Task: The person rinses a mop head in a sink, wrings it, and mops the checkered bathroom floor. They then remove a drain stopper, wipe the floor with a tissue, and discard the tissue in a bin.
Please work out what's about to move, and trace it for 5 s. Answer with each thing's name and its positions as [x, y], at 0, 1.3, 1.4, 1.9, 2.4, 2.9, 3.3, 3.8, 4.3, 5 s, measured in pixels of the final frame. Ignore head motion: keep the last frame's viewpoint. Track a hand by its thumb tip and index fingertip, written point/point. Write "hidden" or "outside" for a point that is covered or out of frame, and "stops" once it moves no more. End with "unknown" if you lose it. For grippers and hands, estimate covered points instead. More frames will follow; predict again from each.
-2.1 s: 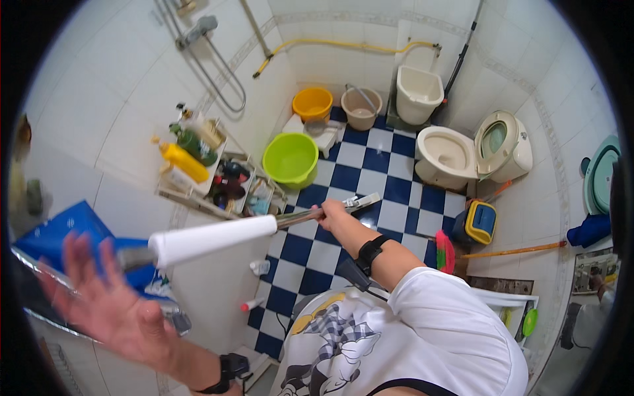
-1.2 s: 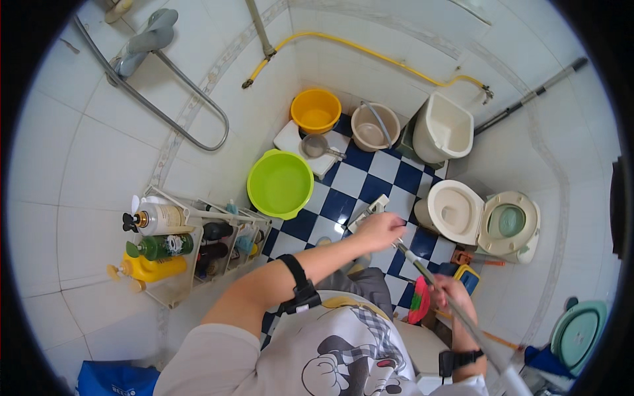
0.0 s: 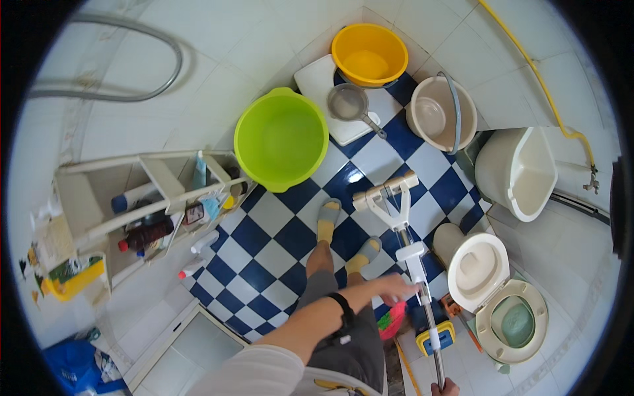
sponge mop with metal pole: [416, 269] [402, 271] [403, 272] [415, 304] [418, 284] [415, 274] [418, 278] [426, 276] [432, 276] [441, 276]
left hand: [416, 288]/[405, 295] [375, 189]/[374, 187] [385, 192]/[383, 190] [558, 212]/[552, 206] [584, 202]/[581, 197] [562, 185]/[561, 183] [549, 174]/[549, 172] [573, 169]/[576, 163] [589, 195]/[592, 199] [301, 243]/[296, 241]
right hand: [432, 386]/[438, 389] [395, 385]/[400, 389] [395, 385]/[399, 389] outside [366, 392]/[360, 394] [369, 384]/[360, 388] [376, 389]/[369, 389] [382, 384]/[376, 383] [392, 382]/[388, 382] [435, 375]/[437, 376]

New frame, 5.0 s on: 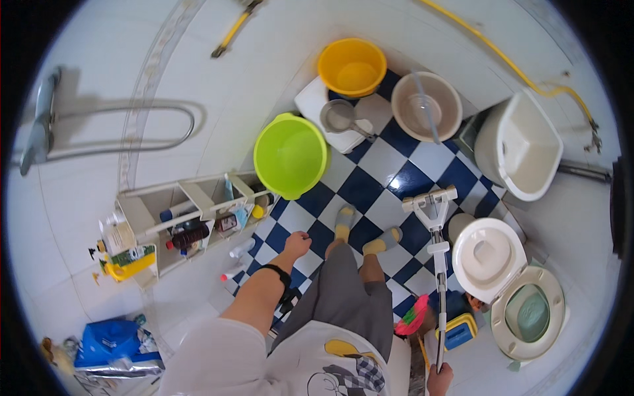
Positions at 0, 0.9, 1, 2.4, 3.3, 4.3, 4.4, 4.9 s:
sponge mop with metal pole: [439, 263] [410, 261] [412, 257] [311, 177] [309, 187] [321, 179] [331, 183] [413, 249]
green plastic basin: [290, 155] [294, 156] [295, 157] [299, 267] [303, 268] [309, 265] [309, 263] [312, 238]
left hand: [309, 239]/[307, 238] [292, 190]/[293, 191] [296, 193]/[297, 194] [310, 300]/[310, 300] [314, 298]/[314, 298] [320, 297]/[320, 296] [320, 296]/[320, 294] [323, 272]/[323, 270]
right hand: [432, 365]/[436, 367] [412, 362]/[416, 372] [415, 361]/[419, 371] [360, 213]/[374, 224] [362, 224]/[378, 234] [371, 223]/[385, 235] [379, 229]/[393, 241] [454, 318]/[462, 327]

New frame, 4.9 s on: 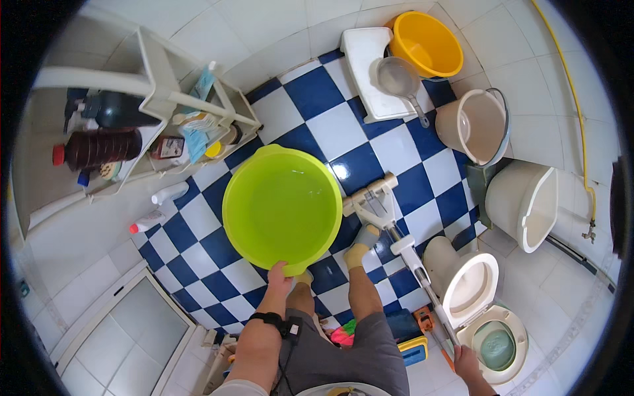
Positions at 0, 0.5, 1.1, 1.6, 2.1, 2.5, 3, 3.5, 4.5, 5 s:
sponge mop with metal pole: [414, 263] [425, 261] [427, 268] [438, 277] [467, 254] [499, 167] [494, 203] [492, 188] [486, 173] [472, 227]
green plastic basin: [282, 210] [308, 132] [315, 92] stops
beige bucket with gray-blue handle: [474, 126] [474, 126] [474, 126] [475, 127] [412, 189] [334, 217] [341, 200] [387, 178] [377, 173] [405, 176]
left hand: [283, 260]/[282, 257] [308, 183]/[305, 180] [391, 134]/[384, 123] [500, 128]/[493, 128] [431, 204]/[422, 202] [351, 236]/[342, 237] [345, 216]/[337, 215] [391, 192]/[381, 192] [388, 191]/[376, 194] [423, 194]/[409, 195]
right hand: [455, 347]/[457, 355] [458, 357]/[454, 365] [450, 364]/[446, 371] [438, 374]/[431, 381] [477, 342]/[474, 350] [523, 238]/[519, 253] [505, 273]/[501, 289] [497, 272]/[488, 291] [494, 255]/[485, 274] [475, 307]/[469, 316]

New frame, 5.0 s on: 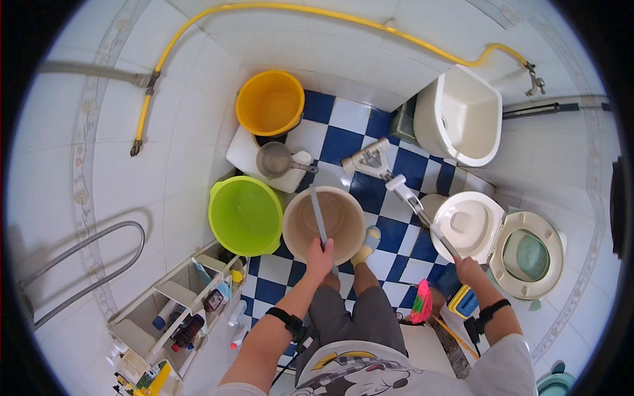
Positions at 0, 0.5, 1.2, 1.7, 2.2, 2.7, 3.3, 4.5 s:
sponge mop with metal pole: [410, 200] [434, 212] [419, 230] [387, 271] [382, 295] [389, 271] [400, 332] [469, 295]
beige bucket with gray-blue handle: [324, 226] [353, 177] [344, 116] stops
left hand: [330, 240]/[327, 244] [347, 172]/[347, 178] [340, 103]/[341, 106] [348, 106]/[346, 110] [329, 251]/[327, 248] [304, 270]/[302, 263] [328, 278]/[327, 272] [484, 290]/[478, 284]
right hand: [455, 258]/[461, 264] [457, 277]/[457, 289] [412, 304]/[405, 317] [375, 345]/[370, 357] [377, 361]/[369, 371] [394, 321]/[393, 328] [394, 383]/[390, 390] [403, 386]/[405, 387]

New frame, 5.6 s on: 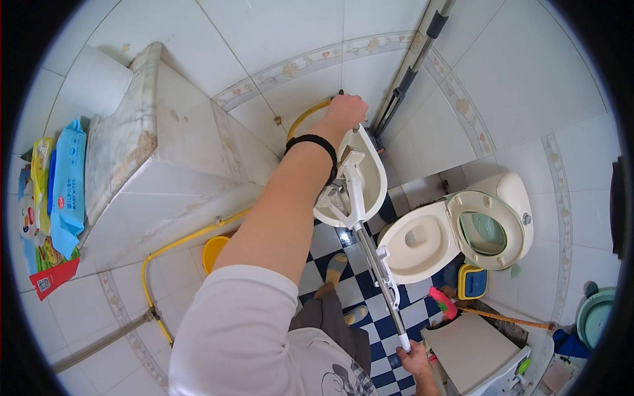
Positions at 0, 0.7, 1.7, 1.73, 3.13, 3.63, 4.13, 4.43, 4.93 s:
sponge mop with metal pole: [379, 275] [393, 269] [390, 266] [389, 266] [394, 265] [378, 273] [373, 262] [371, 264] [368, 275]
left hand: [362, 118]/[356, 114] [332, 208]/[333, 192] [278, 317]/[278, 316] [277, 318]/[276, 317] [356, 291]/[354, 281] [391, 271]/[374, 269] [381, 266]/[366, 255] [379, 266]/[365, 255] [371, 272]/[359, 261]
right hand: [398, 349]/[402, 350] [407, 339]/[412, 342] [405, 330]/[408, 331] [405, 330]/[408, 332] [402, 326]/[405, 327] [386, 336]/[391, 334] [378, 329]/[385, 328] [375, 326]/[382, 326] [369, 334]/[372, 333]

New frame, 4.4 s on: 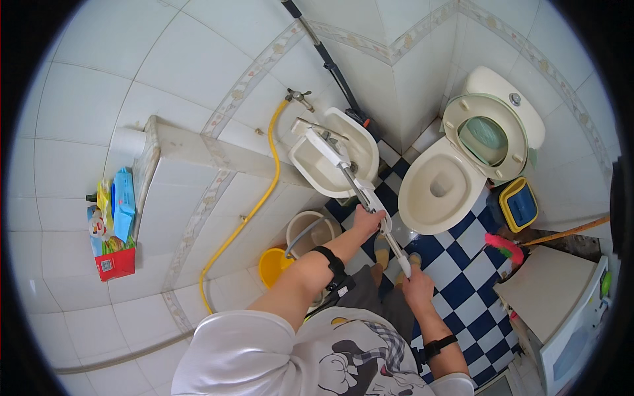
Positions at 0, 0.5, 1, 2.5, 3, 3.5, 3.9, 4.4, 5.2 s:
sponge mop with metal pole: [375, 212] [375, 222] [391, 203] [391, 215] [404, 194] [382, 207] [376, 212] [377, 215] [384, 241]
left hand: [385, 211]/[371, 208] [377, 219]/[366, 214] [398, 191]/[397, 194] [396, 197]/[393, 202] [409, 185]/[408, 181] [369, 186]/[361, 202] [321, 102]/[314, 95] [366, 178]/[355, 170] [363, 210]/[358, 189]
right hand: [404, 276]/[412, 273] [397, 283]/[403, 283] [428, 253]/[441, 254] [436, 273]/[440, 258] [437, 268]/[444, 261] [425, 277]/[429, 270] [413, 279]/[417, 274] [409, 279]/[413, 265] [426, 363]/[432, 368]

